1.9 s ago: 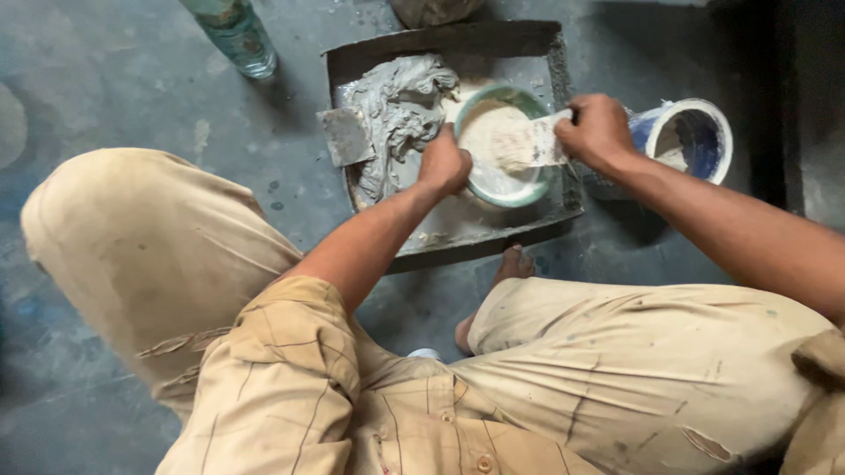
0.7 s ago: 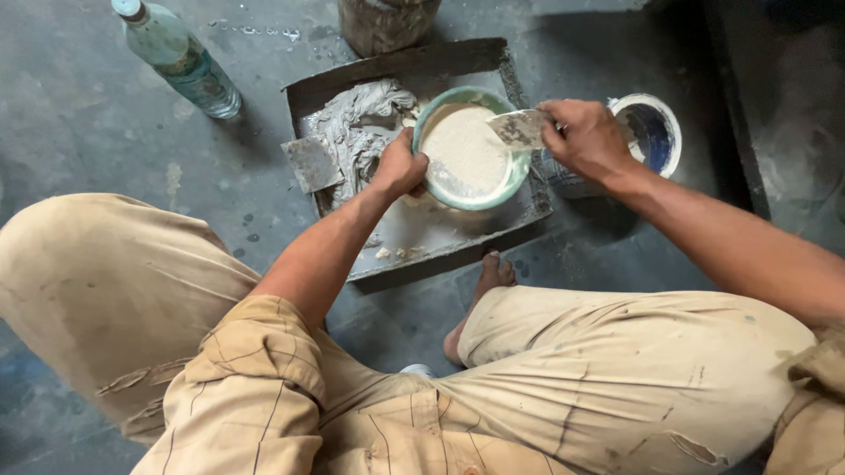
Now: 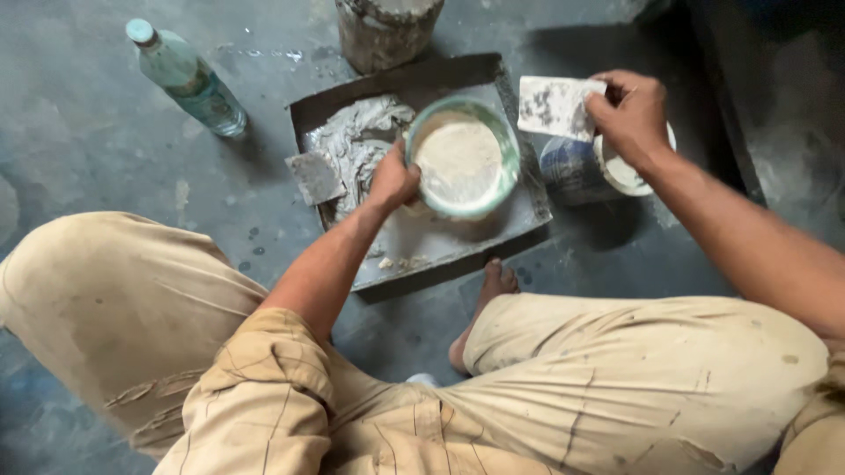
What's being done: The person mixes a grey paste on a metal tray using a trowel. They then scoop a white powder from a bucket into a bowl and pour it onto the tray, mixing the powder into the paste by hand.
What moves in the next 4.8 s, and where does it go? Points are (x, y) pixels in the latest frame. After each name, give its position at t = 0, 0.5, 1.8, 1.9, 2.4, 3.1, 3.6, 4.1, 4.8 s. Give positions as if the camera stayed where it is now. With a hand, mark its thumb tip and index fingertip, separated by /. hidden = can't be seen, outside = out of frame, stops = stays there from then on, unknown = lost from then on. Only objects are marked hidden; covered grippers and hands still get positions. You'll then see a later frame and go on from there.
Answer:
round green sieve: (462, 158) (458, 158) (450, 139) (455, 148) (448, 136) (446, 148) (437, 157) (437, 129) (450, 119)
flat white scraper card: (560, 107) (635, 83) (671, 129) (673, 128) (670, 134) (647, 153) (616, 164) stops
left hand: (415, 169)/(412, 142) (412, 160)/(410, 132) (406, 148)/(399, 117) (404, 148)/(400, 117) (401, 146)/(399, 119) (406, 159)/(403, 140) (399, 154)/(396, 132) (398, 135)/(395, 118) (390, 125)/(378, 112)
right hand: (589, 93)/(584, 85) (670, 67)/(664, 58) (708, 117)/(711, 102) (710, 116)/(712, 99) (708, 125)/(707, 110) (671, 138)/(674, 126) (627, 150)/(631, 139) (614, 152)/(616, 144) (495, 131)/(493, 115)

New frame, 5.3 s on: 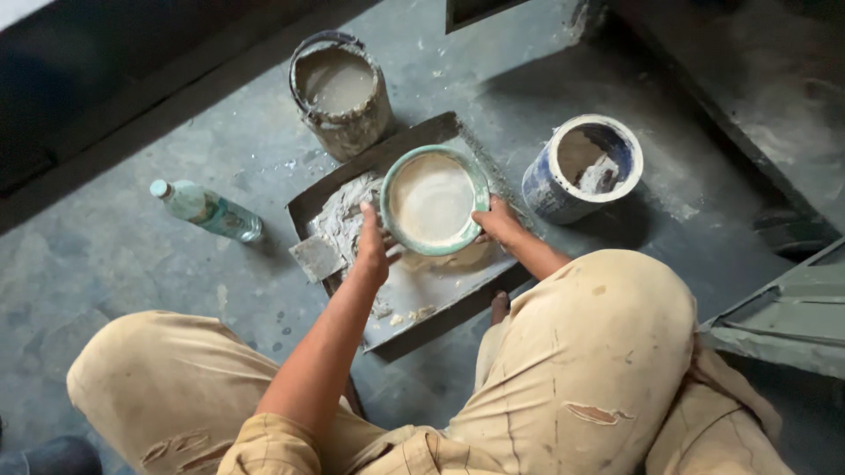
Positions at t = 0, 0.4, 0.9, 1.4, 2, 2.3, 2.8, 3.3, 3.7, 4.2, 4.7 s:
round green sieve: (434, 201) (434, 200) (475, 148) (608, 116) (611, 117) (642, 89) (597, 118) (462, 117) (342, 132) (345, 153) (348, 173)
flat white scraper card: (598, 175) (598, 175) (598, 175) (598, 175) (598, 175) (598, 175) (598, 175) (598, 175) (598, 175) (770, 137) hidden
blue and white powder bucket: (584, 169) (584, 169) (584, 169) (584, 169) (584, 169) (584, 169) (584, 169) (584, 169) (553, 165) (710, 130) outside
left hand: (363, 201)/(381, 212) (370, 202)/(384, 213) (375, 192)/(384, 205) (388, 181)/(392, 189) (378, 167)/(389, 176) (382, 170)/(387, 175) (439, 161)/(436, 164) (428, 145)/(428, 155) (350, 142)/(349, 154) unknown
right hand: (467, 203)/(467, 190) (465, 201)/(467, 185) (514, 168)/(524, 149) (661, 149)/(685, 124) (661, 150)/(685, 125) (672, 135)/(714, 107) (603, 148)/(601, 140) (558, 122)/(566, 130) (561, 159)/(560, 164) (743, 119)/(736, 127) outside

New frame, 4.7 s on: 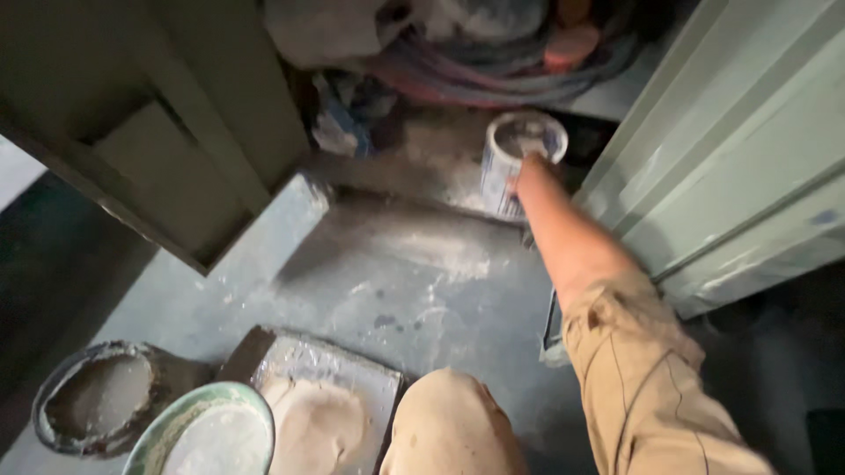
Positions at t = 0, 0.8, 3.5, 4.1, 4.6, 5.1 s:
round green sieve: (202, 438) (299, 301) hidden hidden hidden hidden
grey metal putty scraper: hidden hidden (310, 383) (321, 397) (351, 415) (330, 453)
left hand: (207, 438)/(214, 451) (289, 342)/(292, 354) unknown
right hand: (535, 128)/(535, 147) (341, 298)/(342, 285) (322, 364)/(322, 360) (336, 379)/(337, 378) (388, 391)/(371, 397) (350, 435)/(334, 422)

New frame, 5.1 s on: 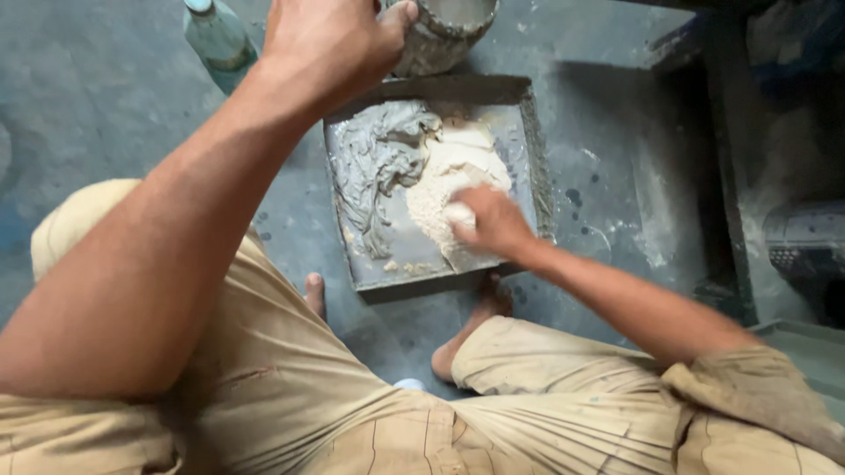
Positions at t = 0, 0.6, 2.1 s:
grey metal putty scraper: (458, 215) (469, 258) (469, 258)
right hand: (455, 216)/(456, 196) outside (527, 67)/(513, 59)

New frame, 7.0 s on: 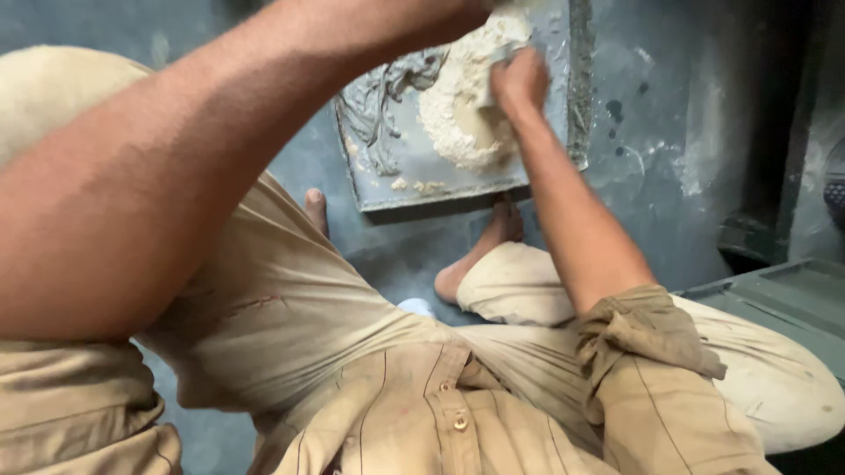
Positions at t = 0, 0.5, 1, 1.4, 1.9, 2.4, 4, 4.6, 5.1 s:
grey metal putty scraper: (494, 79) (513, 67) (504, 78) (483, 91) (479, 95) (542, 102) (476, 151) (435, 146) (494, 150)
right hand: (490, 62)/(496, 66) (507, 63)/(512, 66) (506, 57)/(514, 63) (504, 49)/(513, 52) (467, 95)/(471, 85) (542, 86)/(547, 82) (497, 127)/(501, 120) (460, 127)/(459, 127) (516, 114)/(507, 117)

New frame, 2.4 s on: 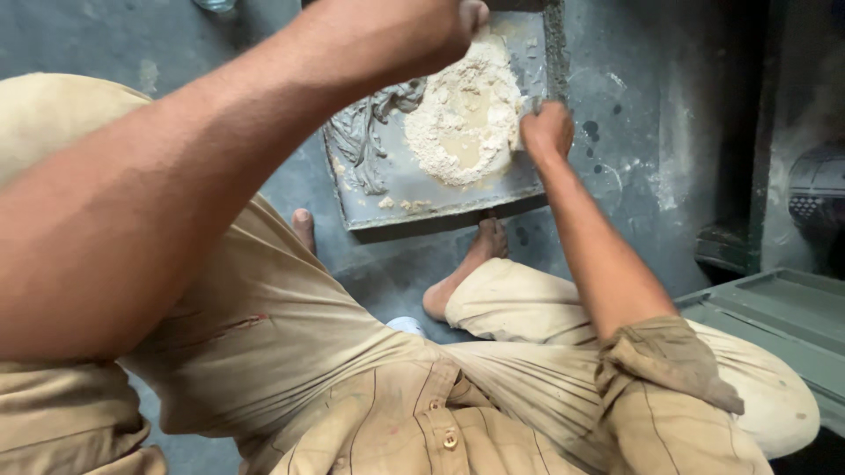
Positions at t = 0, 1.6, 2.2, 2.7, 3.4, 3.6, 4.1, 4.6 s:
grey metal putty scraper: (523, 123) (461, 170) (421, 166) (478, 168) (489, 119) (488, 70) (493, 102) (476, 73)
right hand: (522, 108)/(527, 104) (480, 146)/(484, 140) (445, 146)/(444, 147) (499, 134)/(490, 137) (499, 91)/(498, 91) (484, 73)/(484, 57) (470, 122)/(478, 103) (478, 85)/(466, 77)

